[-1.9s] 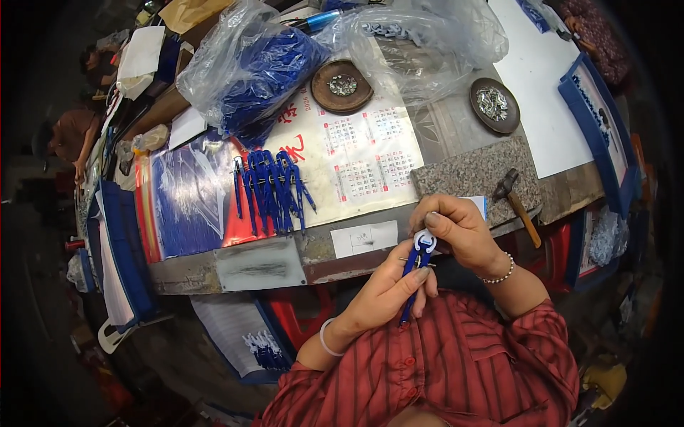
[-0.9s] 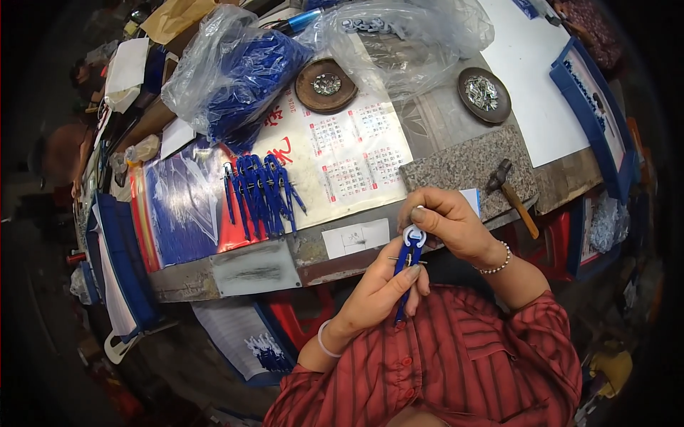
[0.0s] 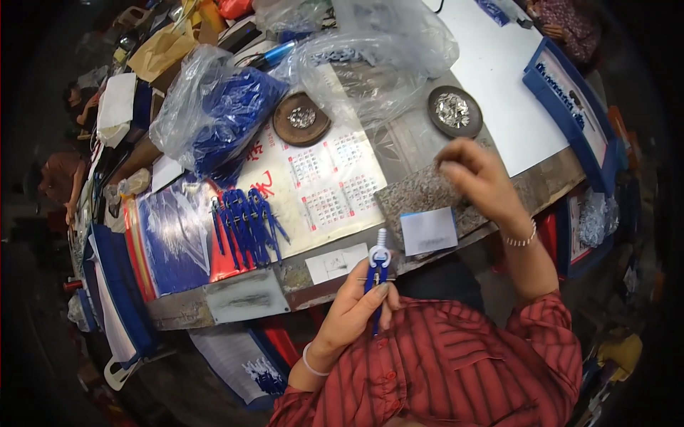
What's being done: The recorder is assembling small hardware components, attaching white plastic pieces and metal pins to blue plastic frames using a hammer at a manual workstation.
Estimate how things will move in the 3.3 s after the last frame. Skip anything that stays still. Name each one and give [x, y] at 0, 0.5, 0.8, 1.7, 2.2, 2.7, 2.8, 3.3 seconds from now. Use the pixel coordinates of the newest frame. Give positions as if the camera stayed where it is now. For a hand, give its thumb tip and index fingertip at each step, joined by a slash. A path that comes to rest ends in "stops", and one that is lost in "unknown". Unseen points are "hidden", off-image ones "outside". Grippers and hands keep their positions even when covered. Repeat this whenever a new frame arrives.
blue compass frame with white cap: [377, 280] [379, 276] [381, 273] [392, 274] [391, 274] [389, 272] [389, 271] [397, 277]
small metal pin: hidden hidden [463, 102] [414, 256] [397, 267] [394, 266] [394, 265] hidden
left hand: [386, 287]/[390, 255] [387, 285]/[391, 254] [387, 282]/[392, 252] [399, 280]/[404, 256] [399, 282]/[392, 250] [395, 281]/[385, 249] [393, 280]/[382, 247] [404, 288]/[400, 257]
right hand: [448, 167]/[443, 161] [462, 108]/[462, 101] [465, 102]/[467, 102] [421, 253]/[420, 249] [410, 269]/[404, 263] [407, 265]/[402, 257] [405, 266]/[402, 257] [410, 270]/[406, 231]

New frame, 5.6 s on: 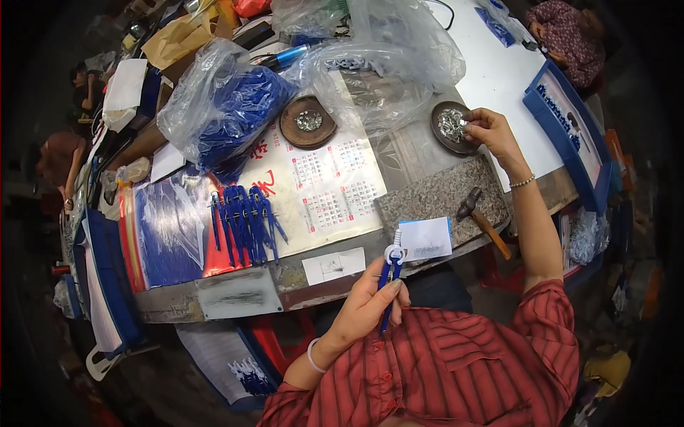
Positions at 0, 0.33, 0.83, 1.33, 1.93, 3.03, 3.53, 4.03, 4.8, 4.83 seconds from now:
blue compass frame with white cap: [390, 275] [389, 276] [393, 276] [395, 280] [405, 284] [423, 274] stops
wooden-handled hammer: [482, 221] [482, 221] [482, 221] [482, 221] [482, 221] [480, 219] [463, 259] [440, 268] [473, 269] [477, 273]
small metal pin: [463, 123] [456, 143] [410, 259] [405, 267] hidden hidden hidden hidden hidden hidden
left hand: [397, 282]/[401, 257] [397, 283]/[400, 257] [399, 282]/[404, 255] [403, 286]/[404, 261] [410, 294]/[407, 263] [428, 275]/[438, 271] [427, 271]/[436, 273] [428, 272]/[435, 280] [427, 272]/[437, 271] [427, 272]/[437, 271]
right hand: [467, 125]/[464, 120] [464, 151]/[458, 141] [424, 261]/[417, 254] [414, 270]/[414, 260] [422, 280]/[425, 250] [488, 234]/[491, 209] [467, 274]/[463, 243] [454, 285]/[445, 255] [470, 282]/[466, 250] [472, 285]/[469, 252]

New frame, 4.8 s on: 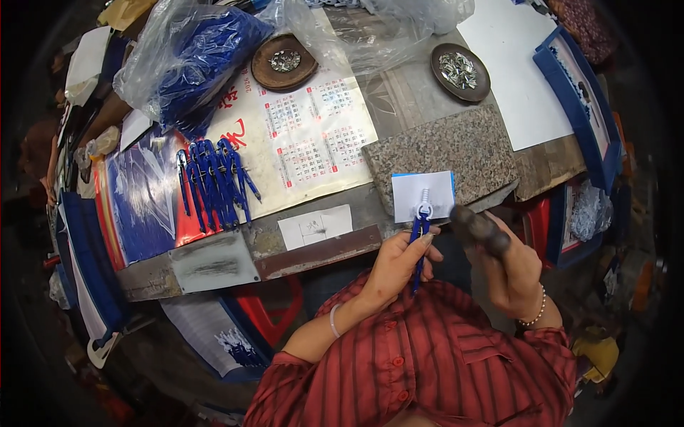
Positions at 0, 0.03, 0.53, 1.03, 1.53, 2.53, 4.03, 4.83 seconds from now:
blue compass frame with white cap: [420, 233] [418, 233] [420, 234] [418, 235] [422, 233] [410, 249] [339, 247] [232, 347]
wooden-handled hammer: [486, 239] [491, 245] [464, 246] [448, 234] [459, 237] [487, 180] stops
left hand: [427, 235]/[438, 234] [427, 236]/[437, 235] [427, 237]/[435, 247] [427, 235]/[434, 248] [428, 235]/[435, 250] [416, 259]/[430, 249] [346, 289]/[343, 266] [238, 356]/[234, 352]
right hand: [479, 253]/[479, 214] [481, 256]/[482, 217] [468, 257]/[459, 221] [459, 255]/[449, 218] [458, 249]/[456, 209] [429, 230]/[421, 213] [362, 300]/[363, 290] [314, 334]/[305, 323]

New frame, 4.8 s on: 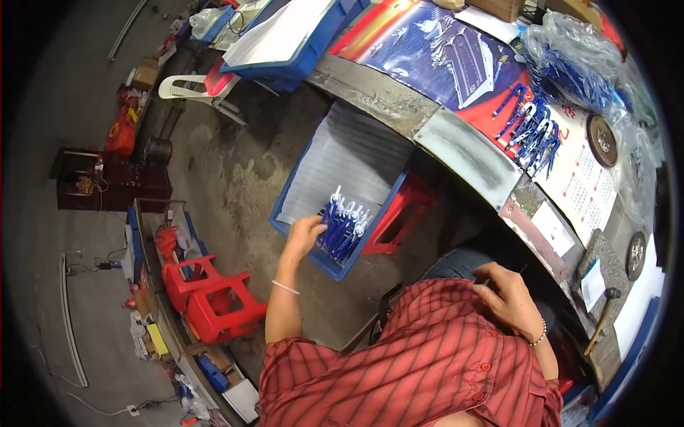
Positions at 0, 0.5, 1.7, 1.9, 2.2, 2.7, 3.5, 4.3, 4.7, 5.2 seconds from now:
blue plastic compass frame: [509, 107] [509, 107] [475, 82] [481, 109] [508, 168] [551, 180] [554, 208] [563, 243] [578, 250] [570, 246]
white plastic cap: hidden hidden hidden hidden hidden hidden hidden [639, 202] [636, 209] [631, 218]
left hand: [326, 226]/[324, 220] [325, 220]/[320, 216] [467, 81]/[470, 83] [471, 100]/[473, 95] [501, 154]/[504, 144] [538, 168]/[541, 152] [548, 194]/[549, 180] [568, 240]/[574, 234] [584, 247]/[589, 241] [576, 245]/[581, 238]
right hand: [480, 288]/[482, 274] [474, 287]/[476, 271] [605, 276]/[608, 260] [638, 214]/[638, 208] [621, 158]/[622, 156] [615, 139]/[611, 133] [616, 147]/[615, 147] [650, 197]/[646, 200] [634, 179]/[637, 179] [638, 213]/[635, 215]

